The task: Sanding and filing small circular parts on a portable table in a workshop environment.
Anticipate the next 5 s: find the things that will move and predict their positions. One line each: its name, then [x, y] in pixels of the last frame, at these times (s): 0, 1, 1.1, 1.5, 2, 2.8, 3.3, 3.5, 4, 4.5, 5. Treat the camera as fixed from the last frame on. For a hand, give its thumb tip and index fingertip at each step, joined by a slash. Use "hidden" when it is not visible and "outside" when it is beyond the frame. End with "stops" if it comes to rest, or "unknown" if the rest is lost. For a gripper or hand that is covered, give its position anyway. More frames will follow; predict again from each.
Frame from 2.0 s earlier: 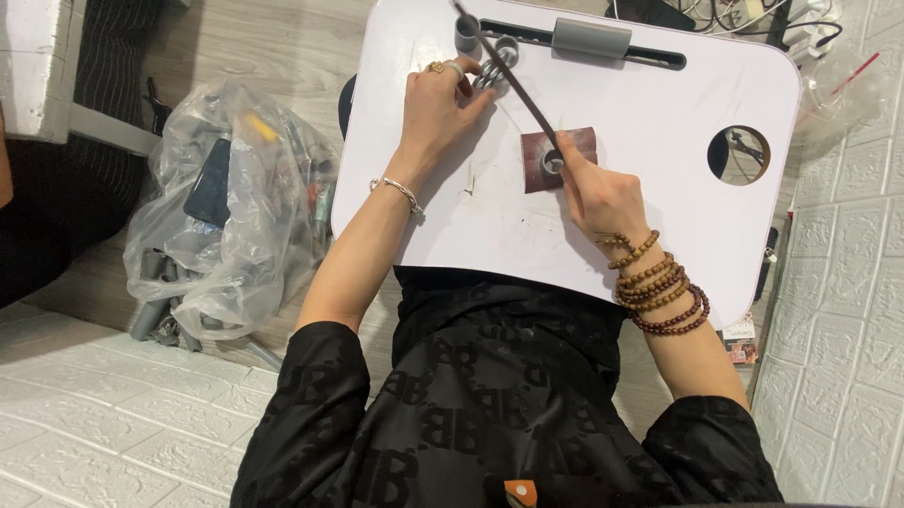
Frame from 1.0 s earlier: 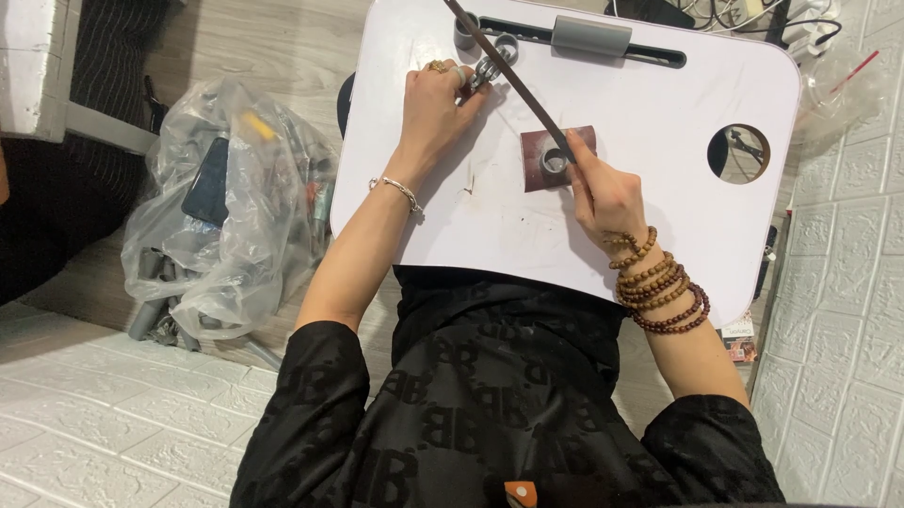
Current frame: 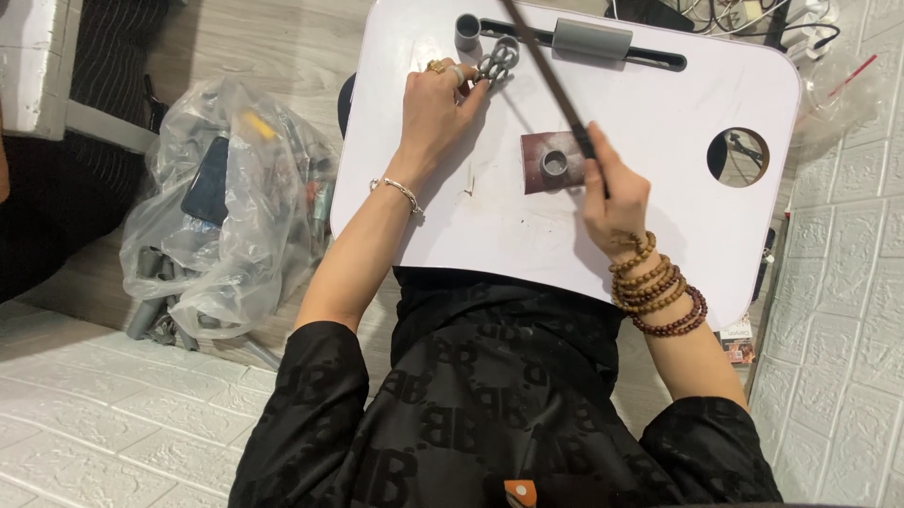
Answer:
long metal file with black handle: [552, 82] [513, 80] [523, 82] [512, 85] [511, 86] [543, 80] [511, 89] [508, 87] [528, 79] [516, 89] [535, 85]
flower-shaped cluster of gray plastic rings: [493, 62] [491, 78] [495, 75] [487, 79] [486, 80] [495, 75] [489, 78] [488, 77] [495, 79] [489, 82] [494, 70]
right hand: [587, 163]/[590, 124] [565, 166]/[564, 129] [569, 165]/[570, 128] [560, 169]/[560, 131] [559, 171]/[558, 133] [579, 163]/[583, 124] [554, 169]/[560, 131] [560, 168]/[556, 135] [574, 169]/[578, 132] [563, 171]/[561, 128] [573, 163]/[576, 130]

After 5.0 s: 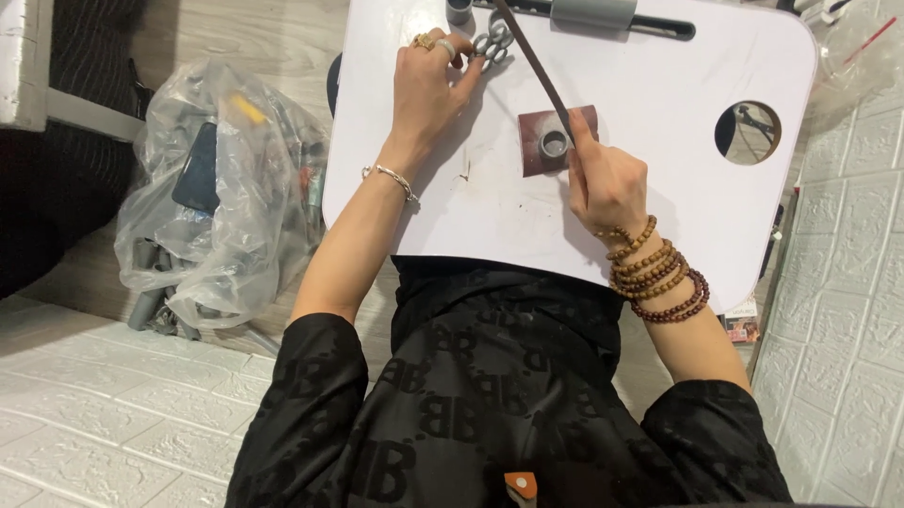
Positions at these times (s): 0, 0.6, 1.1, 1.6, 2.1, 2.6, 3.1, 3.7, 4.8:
long metal file with black handle: [533, 59] [517, 62] [518, 68] [519, 64] [514, 54] [578, 38] [569, 51] [570, 43] [568, 54]
flower-shaped cluster of gray plastic rings: [489, 44] [489, 43] [487, 46] [484, 44] [482, 43] [492, 63] [490, 81] [502, 73] [497, 63]
left hand: [480, 59]/[473, 58] [483, 61]/[474, 65] [482, 63]/[473, 64] [488, 66]/[476, 57] [488, 69]/[473, 59] [474, 70]/[471, 63] [477, 80]/[484, 66] [485, 79]/[486, 70] [486, 82]/[479, 71]
right hand: [573, 143]/[577, 107] [562, 152]/[561, 108] [559, 153]/[557, 109] [564, 148]/[565, 107] [570, 150]/[558, 107] [617, 125]/[613, 84] [612, 127]/[605, 96] [612, 122]/[611, 88] [610, 121]/[622, 115]

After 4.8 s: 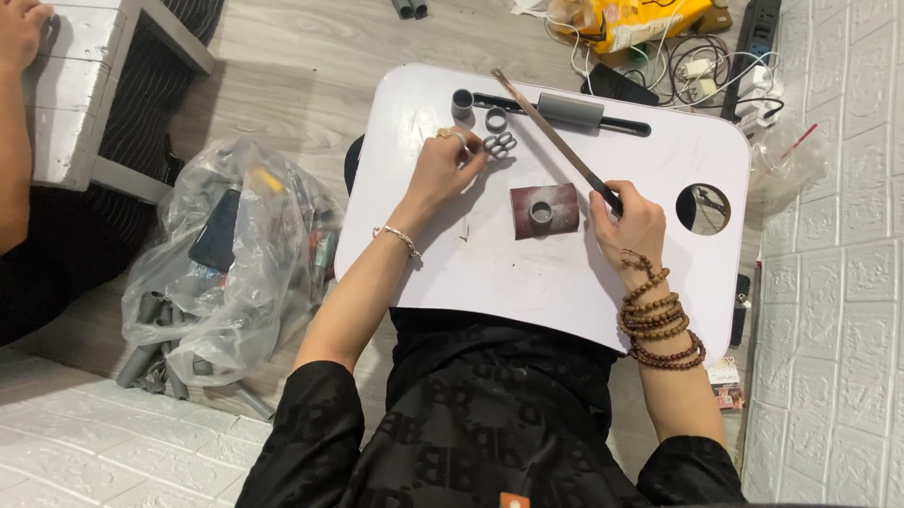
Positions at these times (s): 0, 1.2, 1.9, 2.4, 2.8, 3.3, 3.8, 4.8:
long metal file with black handle: [557, 141] [537, 160] [539, 158] [541, 159] [541, 161] [539, 159] [539, 160] [533, 164]
flower-shaped cluster of gray plastic rings: [499, 145] [453, 102] [456, 99] [457, 103] [453, 105] [455, 100] [458, 101] [448, 102]
left hand: [489, 159]/[484, 150] [451, 111]/[448, 87] [453, 110]/[451, 85] [446, 105]/[449, 85] [445, 103]/[449, 85] [453, 112]/[452, 86] [452, 113]/[451, 87] [444, 108]/[444, 85]

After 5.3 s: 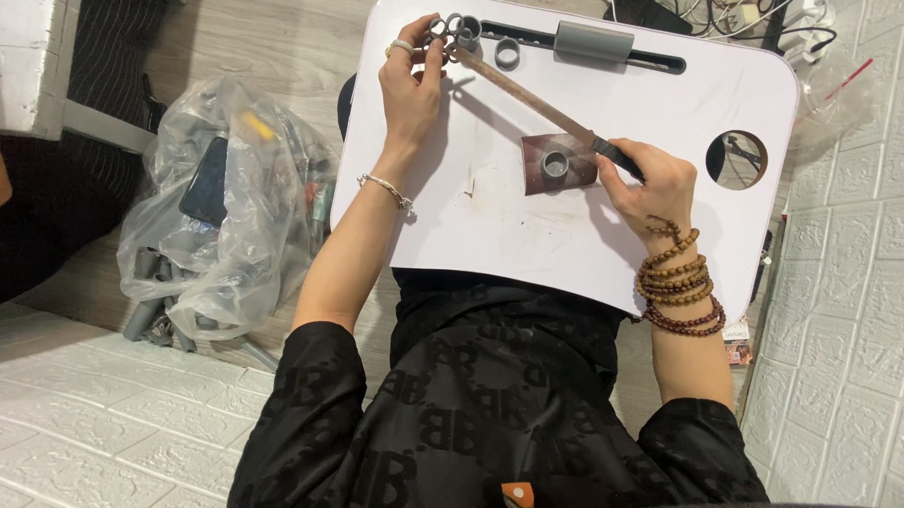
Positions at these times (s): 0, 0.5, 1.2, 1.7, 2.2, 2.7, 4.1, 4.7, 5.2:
left hand: [441, 45]/[439, 15] [444, 49]/[442, 18] [450, 54]/[443, 24] [447, 50]/[444, 31] stops

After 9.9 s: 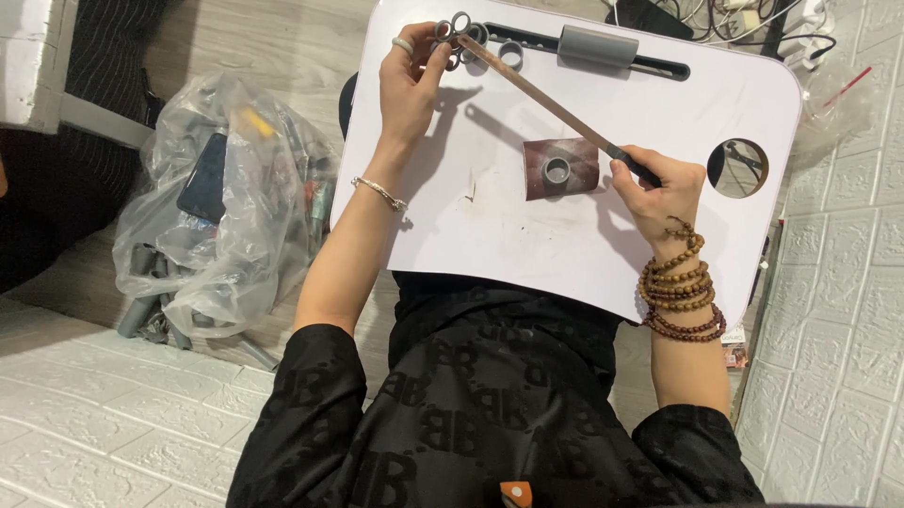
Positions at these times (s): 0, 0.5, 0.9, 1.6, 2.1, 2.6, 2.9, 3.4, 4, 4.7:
long metal file with black handle: [557, 109] [556, 115] [556, 116] [557, 117] [554, 116] [554, 115] [553, 114] [544, 112] stops
right hand: [615, 165]/[617, 149] [612, 165]/[614, 150] [610, 166]/[613, 151] [610, 166]/[612, 152] [606, 166]/[609, 150] [604, 164]/[610, 147] [602, 166]/[611, 145] [595, 172]/[605, 158] [588, 174]/[593, 152] [583, 175]/[592, 154]

